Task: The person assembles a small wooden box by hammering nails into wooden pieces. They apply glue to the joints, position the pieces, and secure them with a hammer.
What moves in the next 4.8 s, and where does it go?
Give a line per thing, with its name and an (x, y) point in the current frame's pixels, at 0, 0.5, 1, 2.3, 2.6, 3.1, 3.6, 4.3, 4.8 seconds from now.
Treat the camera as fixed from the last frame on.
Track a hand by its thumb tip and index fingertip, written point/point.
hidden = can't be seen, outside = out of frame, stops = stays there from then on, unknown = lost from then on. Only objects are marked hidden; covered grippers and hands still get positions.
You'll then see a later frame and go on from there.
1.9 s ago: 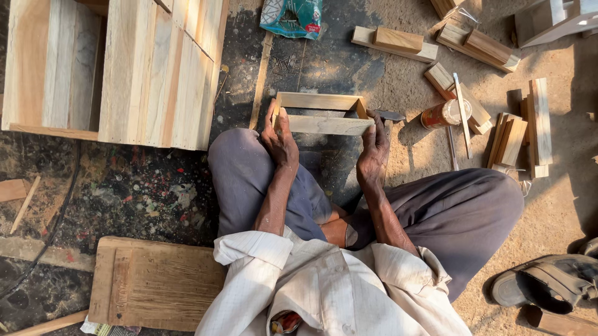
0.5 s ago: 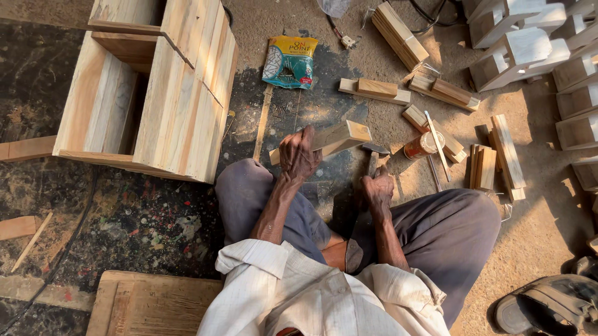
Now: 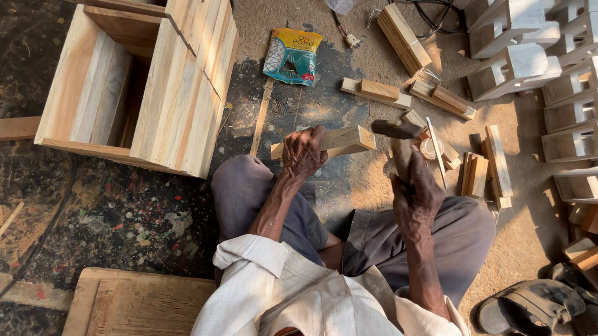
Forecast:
small rectangular wooden frame: (327, 143) (324, 144) (311, 145) (312, 146) (314, 151) (315, 149) (316, 150) (311, 150) (307, 150)
hammer with wooden handle: (401, 145) (407, 150) (400, 154) (362, 140) (341, 132) (287, 115) (370, 139) (389, 176) (389, 176)
left hand: (322, 142)/(318, 137) (319, 144)/(317, 135) (322, 181)/(314, 158) (327, 154)/(325, 128) (332, 161)/(327, 136) (342, 160)/(328, 134) (337, 160)/(330, 133) (277, 126)/(272, 122) (279, 119)/(275, 119)
right hand: (392, 173)/(416, 149) (394, 183)/(420, 158) (380, 184)/(411, 162) (364, 147)/(371, 124) (345, 163)/(352, 139) (313, 141)/(303, 122) (368, 168)/(385, 142) (341, 188)/(343, 167) (338, 181)/(336, 178)

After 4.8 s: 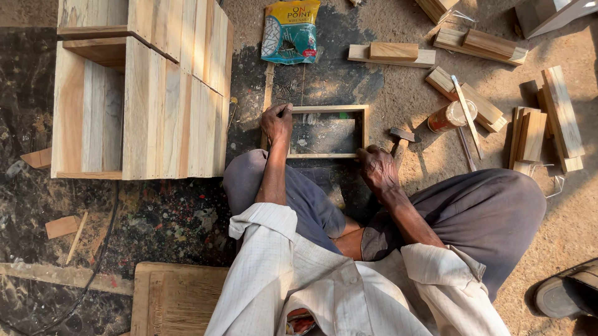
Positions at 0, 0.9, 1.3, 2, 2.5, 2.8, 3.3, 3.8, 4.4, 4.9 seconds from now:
small rectangular wooden frame: (320, 132) (328, 129) (333, 123) (336, 124) (331, 123) (331, 123) (331, 123) (331, 123) (324, 122) (324, 124)
hammer with wooden handle: (400, 147) (400, 147) (400, 147) (400, 147) (400, 147) (389, 146) (392, 145) (399, 146) (446, 153) (423, 136)
left hand: (291, 101)/(288, 101) (299, 113)/(292, 112) (299, 112)/(291, 103) (307, 119)/(304, 118) (273, 105)/(266, 99) (274, 94)/(274, 84) (274, 89)/(274, 84) (270, 87)/(273, 82) (366, 118)/(372, 105) (369, 119)/(376, 107)
right hand: (363, 158)/(360, 154) (363, 156)/(375, 129) (371, 144)/(381, 131) (385, 127)/(388, 116) (393, 135)/(410, 118) (397, 159)/(419, 134) (386, 166)/(412, 134) (396, 153)/(419, 138) (412, 164)/(449, 139) (407, 166)/(444, 138)

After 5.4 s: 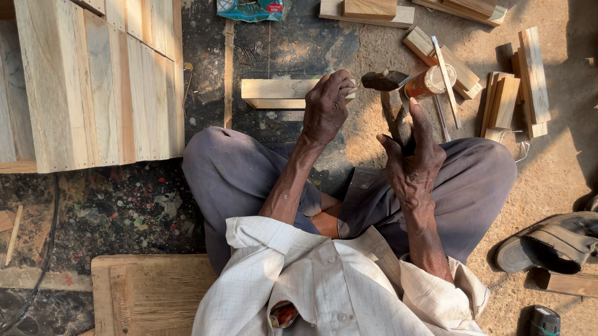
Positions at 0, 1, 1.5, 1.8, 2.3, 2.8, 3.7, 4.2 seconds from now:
hammer with wooden handle: (391, 99) (385, 99) (397, 89) (385, 93) (372, 99) (403, 98) (399, 99) (378, 97)
left hand: (346, 87)/(349, 73) (348, 90)/(348, 80) (339, 97)/(342, 75) (339, 96)/(343, 77) (348, 95)/(346, 76) stops
right hand: (378, 136)/(414, 103) (375, 137)/(390, 107) (387, 131)/(408, 103) (382, 130)/(399, 104) (381, 131)/(394, 106) (386, 129)/(410, 107) (386, 127)/(405, 104) (383, 126)/(393, 102)

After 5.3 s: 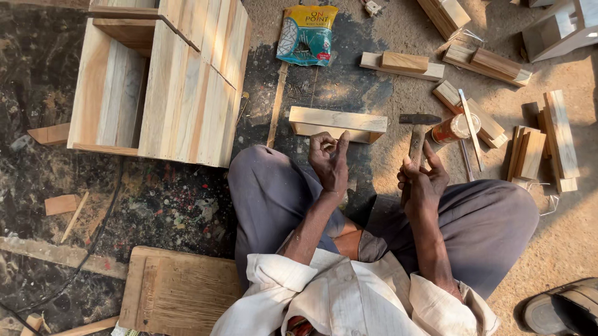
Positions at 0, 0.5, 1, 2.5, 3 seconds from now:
small rectangular wooden frame: (337, 124) (326, 121) (330, 119) (333, 146) (333, 146)
hammer with wooden handle: (418, 137) (402, 145) (397, 146) (402, 158) (402, 158)
left hand: (343, 131)/(333, 136) (301, 117)/(307, 118) (329, 95)/(333, 93) (288, 92)/(287, 91) (287, 87)/(290, 80)
right hand: (407, 162)/(422, 139) (394, 159)/(402, 145) (391, 160)/(403, 148) (399, 173)/(410, 161) (398, 172)/(410, 161)

